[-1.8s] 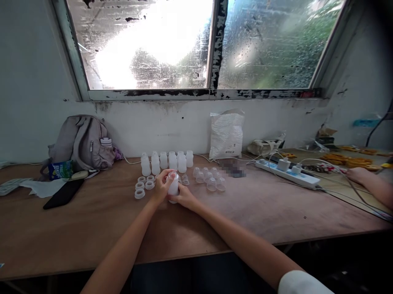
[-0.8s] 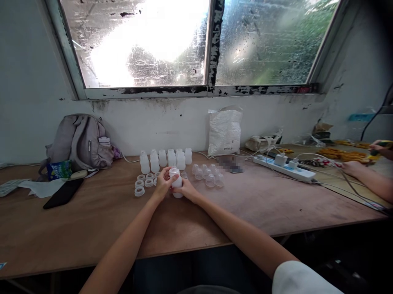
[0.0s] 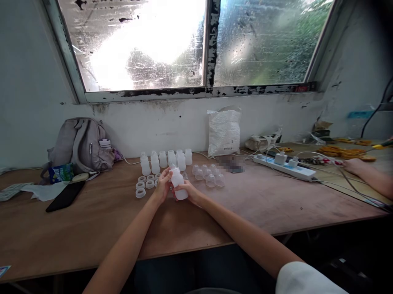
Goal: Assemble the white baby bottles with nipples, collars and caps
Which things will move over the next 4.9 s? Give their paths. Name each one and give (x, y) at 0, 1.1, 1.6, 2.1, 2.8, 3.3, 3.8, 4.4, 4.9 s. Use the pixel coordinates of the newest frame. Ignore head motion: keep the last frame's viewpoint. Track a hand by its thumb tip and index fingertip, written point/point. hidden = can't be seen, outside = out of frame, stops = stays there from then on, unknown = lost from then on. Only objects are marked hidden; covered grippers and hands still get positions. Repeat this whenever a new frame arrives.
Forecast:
white baby bottle: (180, 188) (180, 188) (180, 188) (184, 190) (181, 182) (175, 183) (176, 183) (178, 196) (181, 198)
white collar with nipple: (175, 171) (175, 172) (177, 172) (177, 174) (170, 171) (167, 173) (170, 176) (172, 179) (173, 181)
left hand: (172, 172)/(174, 170) (170, 170)/(173, 173) (172, 170)/(177, 173) (173, 172)/(185, 175) (169, 169)/(174, 171) (174, 172)/(175, 173) (180, 178)/(179, 176) (180, 185)/(180, 183) (181, 185)/(181, 183)
right hand: (175, 189)/(172, 184) (173, 190)/(171, 185) (174, 188)/(171, 184) (183, 188)/(175, 190) (182, 173)/(176, 178) (173, 192)/(173, 186) (173, 191)/(176, 181) (173, 201)/(173, 199) (180, 204)/(176, 205)

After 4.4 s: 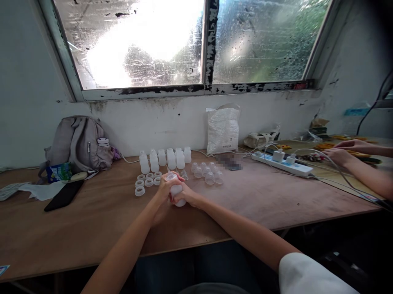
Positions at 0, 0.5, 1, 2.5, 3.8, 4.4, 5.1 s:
white collar with nipple: (171, 177) (172, 179) (170, 175) (175, 175) (181, 180) (181, 181) (182, 177)
clear bottle cap: (198, 173) (198, 173) (198, 173) (192, 167) (181, 174) (181, 175) (182, 172)
left hand: (179, 182)/(179, 180) (181, 183)/(181, 181) (180, 176)/(175, 174) (183, 180)/(176, 172) (190, 185)/(186, 174) (192, 185)/(187, 174) (192, 186)/(189, 182)
right hand: (173, 199)/(173, 197) (179, 201)/(175, 202) (172, 195)/(169, 191) (185, 168)/(187, 162) (182, 174)/(179, 167) (184, 171)/(180, 170) (167, 162)/(172, 169)

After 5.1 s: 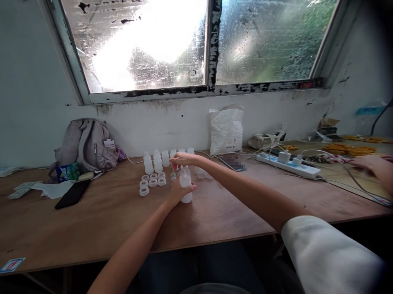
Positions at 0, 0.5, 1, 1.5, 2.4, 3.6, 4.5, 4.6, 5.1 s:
left hand: (195, 186)/(192, 183) (195, 187)/(192, 180) (196, 188)/(192, 181) (196, 188)/(193, 184) (193, 197)/(195, 192) (193, 197)/(194, 187) (194, 196)/(193, 188) (194, 196)/(193, 188) (195, 192)/(189, 181)
right hand: (171, 162)/(175, 170) (170, 174)/(176, 178) (171, 174)/(174, 175) (173, 167)/(172, 172) (176, 169)/(180, 176) (176, 172)/(180, 175) (180, 182)/(182, 179) (180, 182)/(182, 179) (184, 177)/(190, 169)

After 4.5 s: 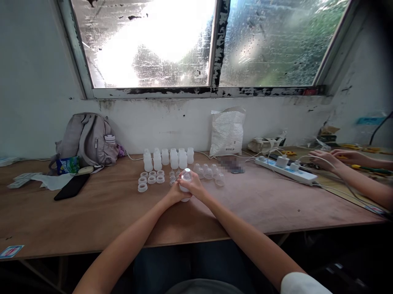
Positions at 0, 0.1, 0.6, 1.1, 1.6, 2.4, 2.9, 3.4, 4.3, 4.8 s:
white baby bottle: (185, 190) (186, 190) (186, 183) (174, 161) (166, 161) stops
white collar with nipple: (186, 179) (186, 179) (189, 174) (179, 150) (166, 152) stops
clear bottle cap: (187, 172) (187, 172) (190, 170) (180, 147) (166, 149) stops
white collar ring: (142, 188) (142, 188) (142, 188) (142, 188) (142, 188) (142, 188) (144, 184) (172, 180) (181, 179) (180, 179)
clear silicone nipple: hidden hidden hidden (173, 182) (173, 182) (173, 182) (173, 183) (180, 176) (184, 178) (183, 178)
left hand: (191, 194)/(191, 187) (191, 194)/(191, 186) (192, 191)/(187, 180) (172, 177)/(165, 168) (164, 179)/(159, 176) (165, 179)/(162, 175) (150, 184)/(143, 180) (173, 184)/(175, 175) (182, 183)/(183, 175) (181, 184)/(182, 175)
right hand: (178, 180)/(180, 177) (178, 180)/(180, 177) (182, 176)/(189, 168) (175, 151)/(179, 148) (162, 151)/(166, 148) (169, 158)/(169, 155) (174, 183)/(174, 181) (180, 181)/(180, 177) (185, 179)/(184, 175) (187, 181)/(185, 176)

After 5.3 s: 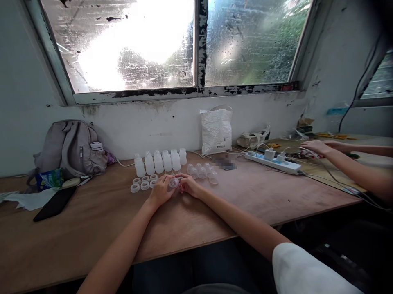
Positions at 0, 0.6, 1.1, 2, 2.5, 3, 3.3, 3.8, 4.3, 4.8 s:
clear silicone nipple: (176, 181) (176, 182) (176, 183) (176, 183) (174, 181) (168, 178) (172, 180) stops
left hand: (175, 187)/(175, 178) (175, 187)/(176, 179) (176, 188)/(177, 180) (177, 186)/(176, 182) (174, 182)/(174, 182) (167, 178)/(166, 175) (170, 181)/(170, 178) (173, 182)/(172, 180) (170, 184)/(172, 180) (170, 184)/(172, 180)
right hand: (180, 184)/(175, 177) (181, 181)/(175, 176) (180, 180)/(175, 177) (180, 180)/(175, 176) (180, 180)/(175, 176) (178, 180)/(176, 176) (175, 181)/(175, 180) (175, 181)/(177, 179) (172, 185)/(174, 182) (176, 185)/(175, 181)

